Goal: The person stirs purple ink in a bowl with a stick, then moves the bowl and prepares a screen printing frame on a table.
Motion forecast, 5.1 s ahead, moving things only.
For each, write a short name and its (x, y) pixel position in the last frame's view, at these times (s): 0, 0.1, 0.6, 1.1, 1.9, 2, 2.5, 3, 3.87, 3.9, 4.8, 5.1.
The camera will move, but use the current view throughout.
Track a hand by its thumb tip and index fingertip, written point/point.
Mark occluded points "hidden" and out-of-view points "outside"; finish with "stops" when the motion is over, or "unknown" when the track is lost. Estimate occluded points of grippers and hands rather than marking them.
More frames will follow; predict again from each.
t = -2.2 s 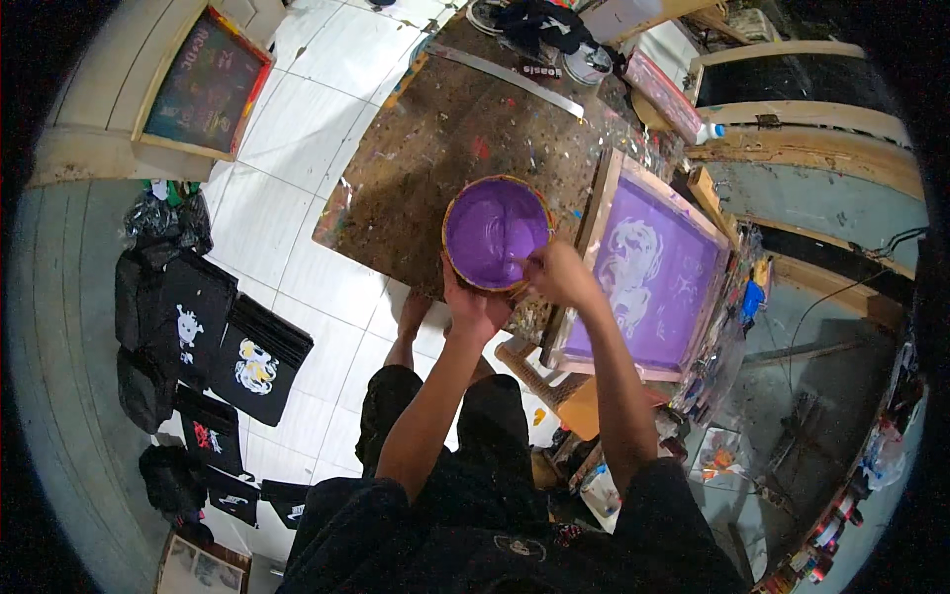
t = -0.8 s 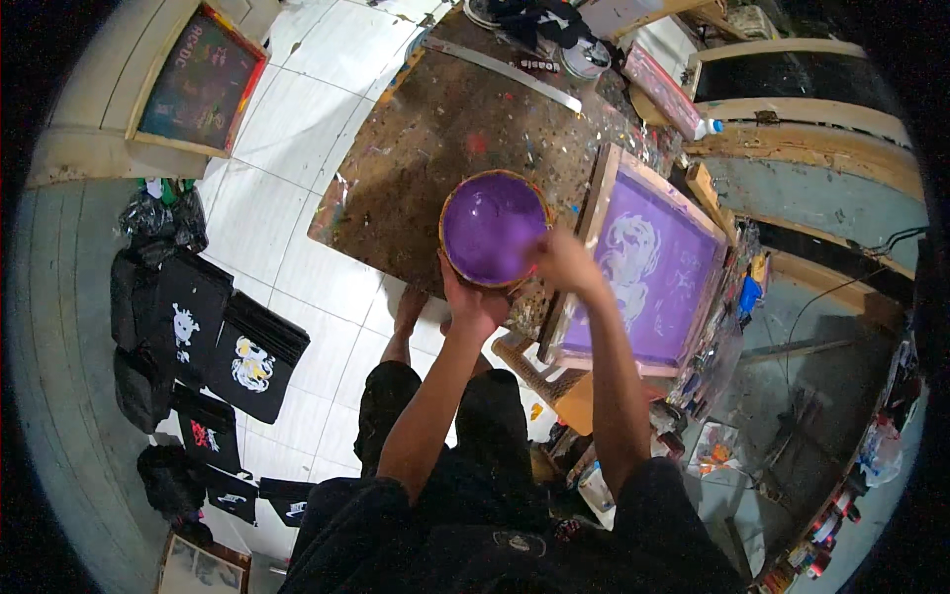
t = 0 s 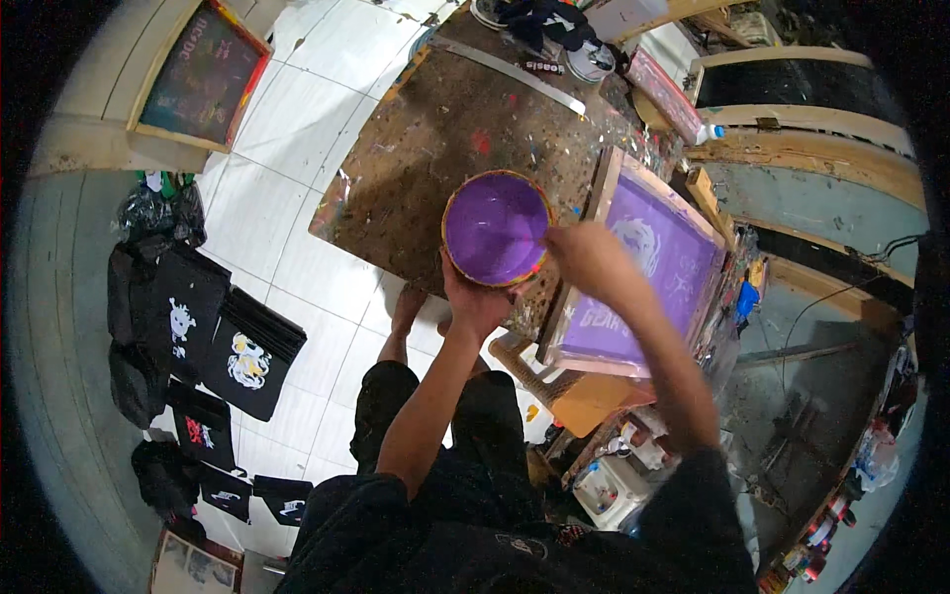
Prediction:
orange bowl of purple ink: (497, 229) (498, 229) (502, 228) (500, 228) (501, 228) (502, 228) (503, 227) (500, 228) (501, 229) (499, 229) (497, 234) (592, 276)
stirring stick: (534, 241) (529, 213) (554, 218) (559, 237) (568, 224) (566, 238) (514, 274) (572, 217) (540, 255) (532, 260) (769, 296) (769, 296)
left hand: (442, 249)/(496, 228) (441, 249)/(494, 225) (445, 250)/(487, 224) (443, 253)/(491, 230) (446, 253)/(486, 226) (445, 252)/(482, 225) (451, 257)/(491, 239) (451, 254)/(493, 231) (446, 256)/(486, 232) (445, 256)/(486, 230) (438, 190)/(464, 193) (548, 207)/(559, 216)
right hand: (552, 251)/(555, 244) (558, 234)/(554, 221) (578, 242)/(575, 228) (543, 244)/(552, 250) (590, 254)/(591, 245) (584, 278)/(585, 269) (508, 268)/(499, 279) (562, 235)/(574, 246) (532, 257)/(540, 259) (528, 261)/(538, 262) (564, 222)/(528, 217) (650, 296)/(614, 278)

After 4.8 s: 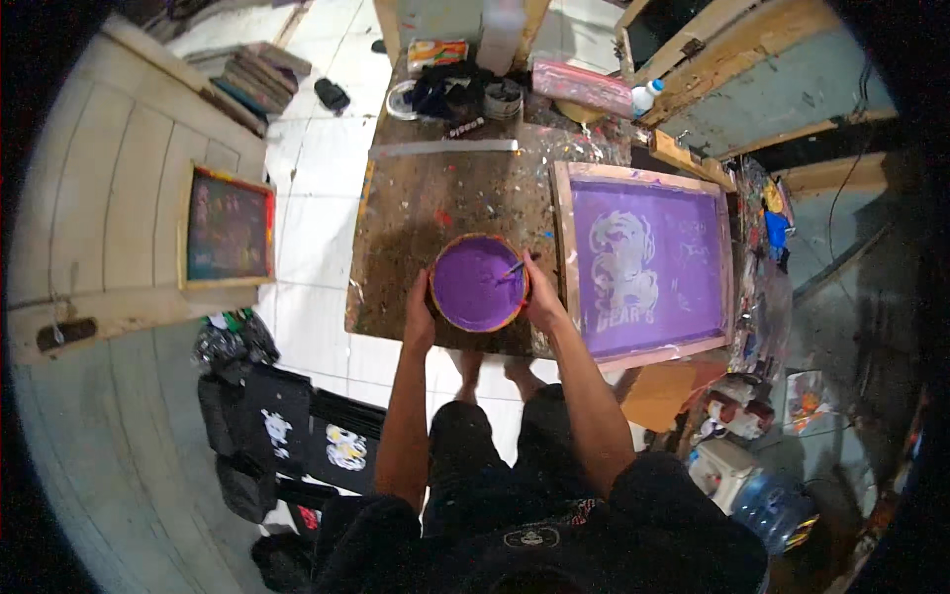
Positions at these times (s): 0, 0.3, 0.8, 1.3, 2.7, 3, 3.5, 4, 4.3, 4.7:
orange bowl of purple ink: (479, 284) (559, 288) (746, 285) (764, 213) (768, 197) stops
wooden printing frame with purple screen: (649, 264) (649, 264) (649, 264) (649, 264) (649, 264) (649, 264) (648, 267) (675, 269) (739, 272) (755, 279)
left hand: (418, 270)/(444, 262) (490, 252)/(512, 251) (744, 234)/(734, 244) (755, 175)/(749, 183) (580, 213)/(573, 229) (493, 247)/(496, 256) (540, 292)/(529, 293) (575, 313)/(560, 310) (639, 341)/(629, 334) (666, 336)/(659, 328)
right hand: (531, 250)/(506, 257) (631, 281)/(595, 278) (772, 319)/(754, 298) (791, 235)/(774, 221) (712, 302)/(702, 306) (727, 300)/(723, 304) (720, 282)/(727, 271) (736, 298)/(744, 287) (770, 310)/(783, 304) (776, 320)/(788, 317)

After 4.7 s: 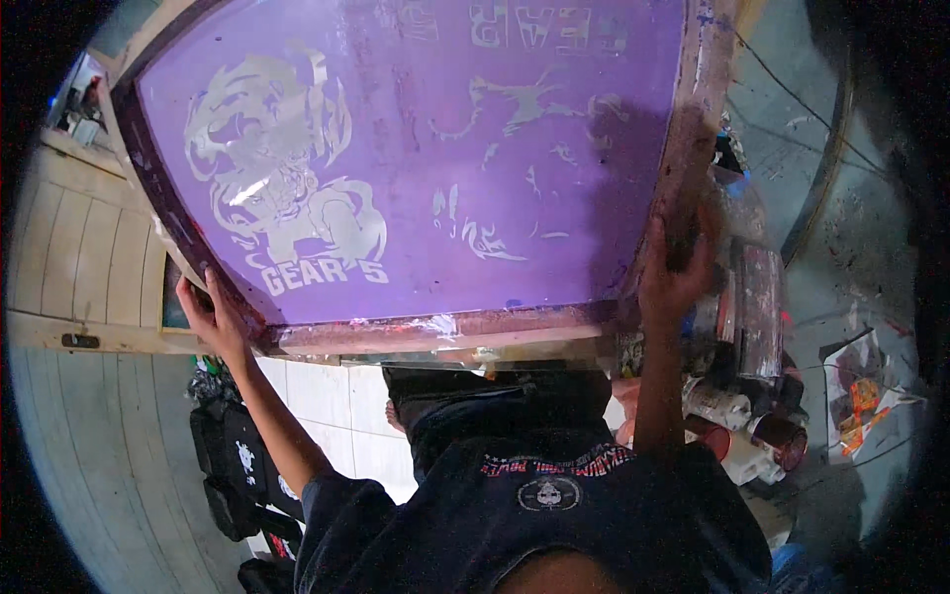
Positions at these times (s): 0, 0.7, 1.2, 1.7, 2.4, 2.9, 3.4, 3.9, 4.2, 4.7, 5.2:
wooden printing frame with purple screen: (423, 148) (408, 194) (442, 272) (448, 266) (444, 257) (439, 258) (432, 262) (429, 264) (431, 267) (445, 239) (445, 214)
left hand: (205, 276)/(193, 268) (216, 282)/(211, 279) (287, 305)/(275, 297) (300, 294)/(288, 290) (296, 282)/(286, 278) (269, 283)/(262, 264) (254, 283)/(253, 261) (259, 286)/(256, 264) (272, 293)/(268, 270) (299, 275)/(287, 252) (310, 253)/(297, 235)
right hand: (658, 224)/(692, 205) (638, 243)/(664, 209) (613, 280)/(623, 255) (604, 282)/(615, 260) (599, 282)/(609, 261) (621, 279)/(619, 247) (620, 294)/(619, 248) (617, 298)/(621, 254) (610, 307)/(617, 264) (574, 284)/(599, 240) (570, 258)/(592, 217)

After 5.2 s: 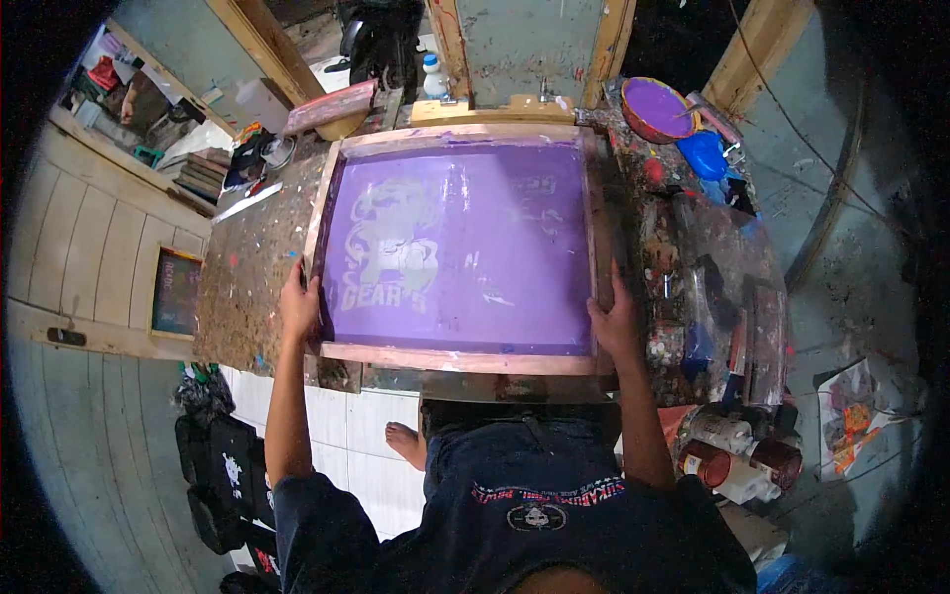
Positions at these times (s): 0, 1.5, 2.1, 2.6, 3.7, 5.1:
wooden printing frame with purple screen: (460, 245) (456, 236) (461, 234) (470, 238) (421, 261) (426, 257)
left hand: (314, 279)/(300, 258) (392, 304)/(385, 304) (416, 373)/(410, 348) (422, 373)/(413, 348) (441, 355)/(410, 326) (446, 347)/(418, 312)
right hand: (590, 299)/(614, 259) (645, 443)/(643, 441) (610, 430)/(609, 433) (617, 436)/(617, 440) (546, 358)/(551, 358) (616, 390)/(621, 389)

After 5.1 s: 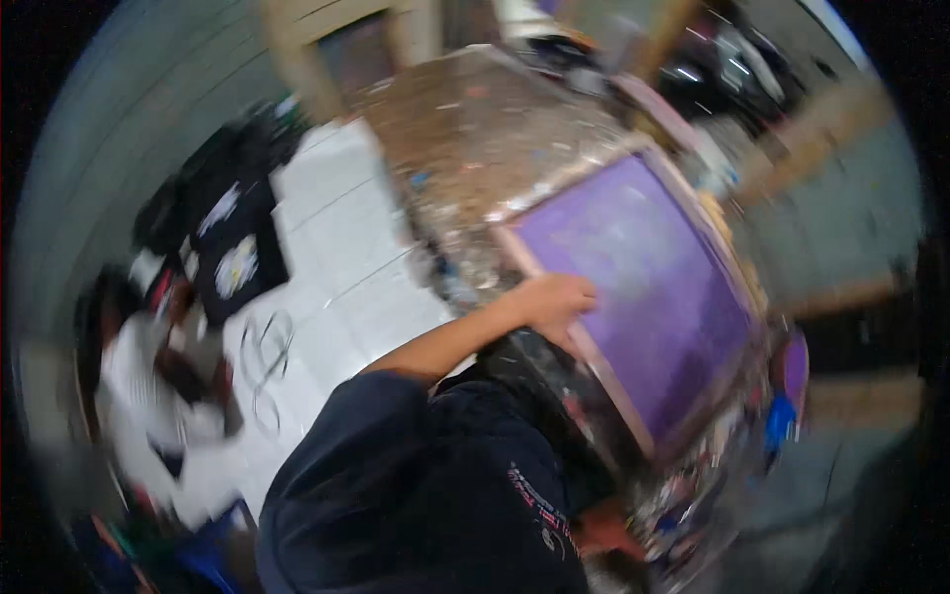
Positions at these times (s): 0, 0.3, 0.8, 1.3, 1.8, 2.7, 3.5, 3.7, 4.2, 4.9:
wooden printing frame with purple screen: (638, 290) (656, 291) (660, 299) (659, 301) (635, 295) (630, 295) stops
metal screw clamp: hidden hidden hidden (697, 462) (700, 459) (718, 261) (713, 265) stops
left hand: (577, 354)/(583, 309) (572, 352)/(576, 313) (562, 350)/(560, 316) (707, 264)/(714, 250) (711, 261)/(721, 240) (703, 260)/(722, 241) (701, 261)/(718, 243) stops
right hand: (591, 488)/(591, 490) (618, 504)/(612, 506) (656, 439)/(682, 436) (687, 468)/(695, 476) (690, 461)/(697, 465) (728, 239)/(730, 258) (727, 268)/(729, 273) (736, 249)/(734, 262) (734, 245)/(732, 259) (733, 239)/(728, 255)

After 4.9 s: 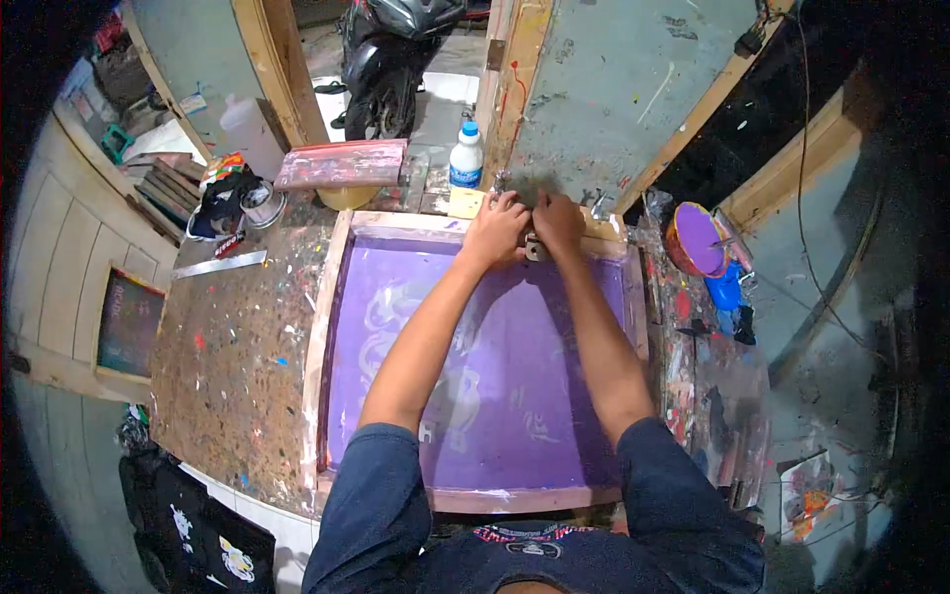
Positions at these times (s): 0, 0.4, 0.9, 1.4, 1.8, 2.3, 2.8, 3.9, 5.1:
right hand: (533, 190)/(544, 205) (523, 197)/(531, 203) (523, 204)/(548, 207) (524, 181)/(546, 195) (515, 204)/(535, 200) (525, 202)/(532, 193) (527, 207)/(531, 198) (515, 208)/(522, 191) (516, 207)/(545, 205)

